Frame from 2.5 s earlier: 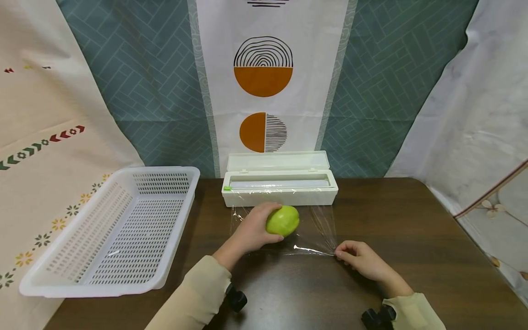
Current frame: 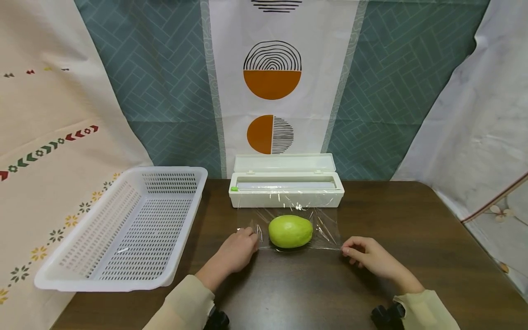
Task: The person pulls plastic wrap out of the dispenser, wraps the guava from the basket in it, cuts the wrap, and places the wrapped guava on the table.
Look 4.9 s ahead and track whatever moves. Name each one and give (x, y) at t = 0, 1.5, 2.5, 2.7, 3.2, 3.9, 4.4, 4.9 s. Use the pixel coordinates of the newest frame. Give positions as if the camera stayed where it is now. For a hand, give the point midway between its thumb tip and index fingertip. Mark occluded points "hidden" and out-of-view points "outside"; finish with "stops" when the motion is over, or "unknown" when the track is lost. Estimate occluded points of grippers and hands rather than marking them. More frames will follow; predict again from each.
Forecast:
green guava: (290, 231) (287, 215) (286, 215) (285, 215) (285, 215) (287, 218) (284, 212) (283, 210)
clear plastic wrap sheet: (292, 225) (293, 218) (290, 219) (288, 218) (286, 216) (287, 206) (286, 204) (287, 201)
left hand: (253, 249) (252, 226) (253, 226) (253, 226) (263, 219) (286, 220) (285, 214) (283, 208)
right hand: (341, 252) (335, 222) (287, 224) (284, 218) (283, 216) (285, 217) (286, 217) (289, 221)

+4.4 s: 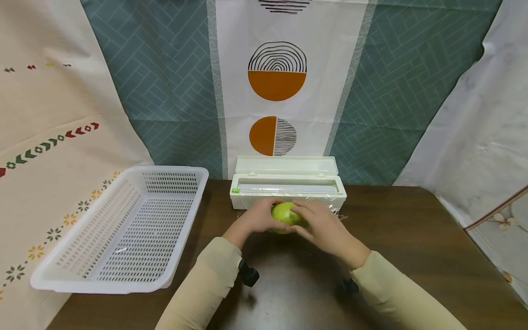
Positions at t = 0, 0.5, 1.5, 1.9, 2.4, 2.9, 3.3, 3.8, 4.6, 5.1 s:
green guava: (286, 215) (285, 214) (288, 208) (290, 205) (291, 202) (290, 203) (291, 209) (292, 216) (292, 226) (293, 232)
left hand: (287, 217) (285, 211) (284, 210) (282, 209) (282, 201) (281, 202) (282, 207) (282, 215) (284, 228) (285, 233)
right hand: (288, 220) (291, 225) (288, 210) (289, 206) (290, 206) (291, 202) (292, 208) (292, 218) (292, 228) (293, 234)

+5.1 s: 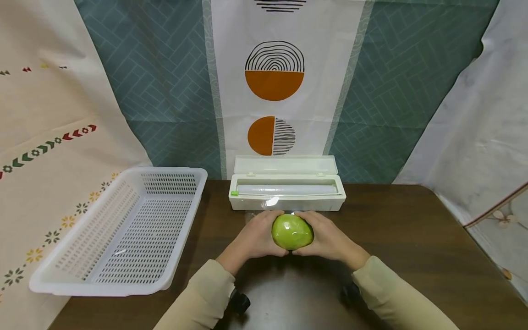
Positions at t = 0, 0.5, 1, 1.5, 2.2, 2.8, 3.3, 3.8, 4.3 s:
left hand: (284, 233) (284, 234) (286, 239) (285, 247) (285, 237) (286, 241) (286, 239) (286, 235) (285, 227)
right hand: (292, 234) (290, 234) (289, 239) (290, 247) (290, 247) (290, 244) (290, 235) stops

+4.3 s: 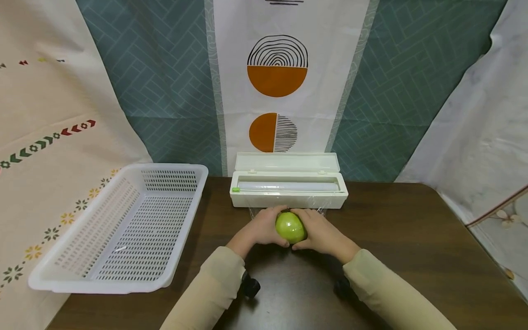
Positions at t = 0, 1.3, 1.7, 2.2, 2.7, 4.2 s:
right hand: (289, 230) (291, 218) (295, 220) (295, 221) (297, 220) (298, 228)

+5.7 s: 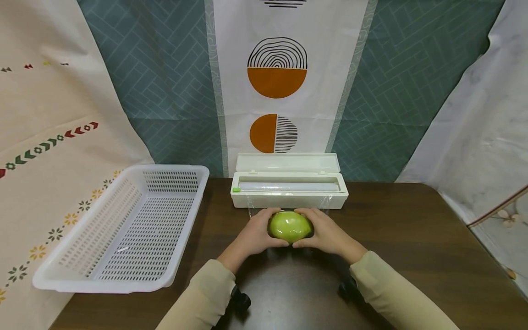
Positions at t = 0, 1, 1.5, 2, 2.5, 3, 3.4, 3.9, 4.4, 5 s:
green guava: (290, 226) (285, 220) (285, 222) (280, 225) (277, 229) stops
clear plastic wrap sheet: (290, 211) (286, 207) (285, 209) (280, 211) (278, 214) (272, 216) stops
left hand: (283, 227) (282, 223) (280, 220) (277, 220) (271, 217) (257, 207) (246, 200) (239, 193) (230, 183) (227, 177)
right hand: (291, 229) (291, 224) (292, 222) (290, 220) (287, 217) (282, 211) (279, 211) (271, 211) (262, 207) (253, 203)

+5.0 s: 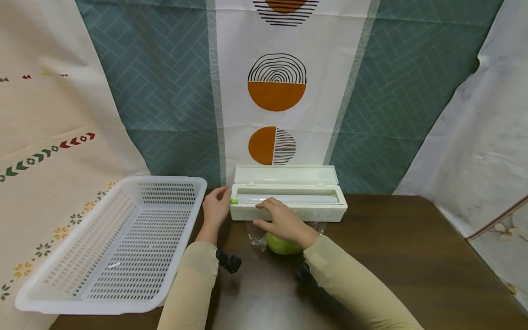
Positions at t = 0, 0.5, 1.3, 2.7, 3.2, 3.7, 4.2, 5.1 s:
small green cutter slider: (234, 201) (234, 201) (233, 201) (244, 203) stops
left hand: (225, 188) (228, 193) (228, 195) (228, 196) (228, 196) (234, 200) stops
right hand: (252, 215) (244, 211) (233, 201) (244, 203) stops

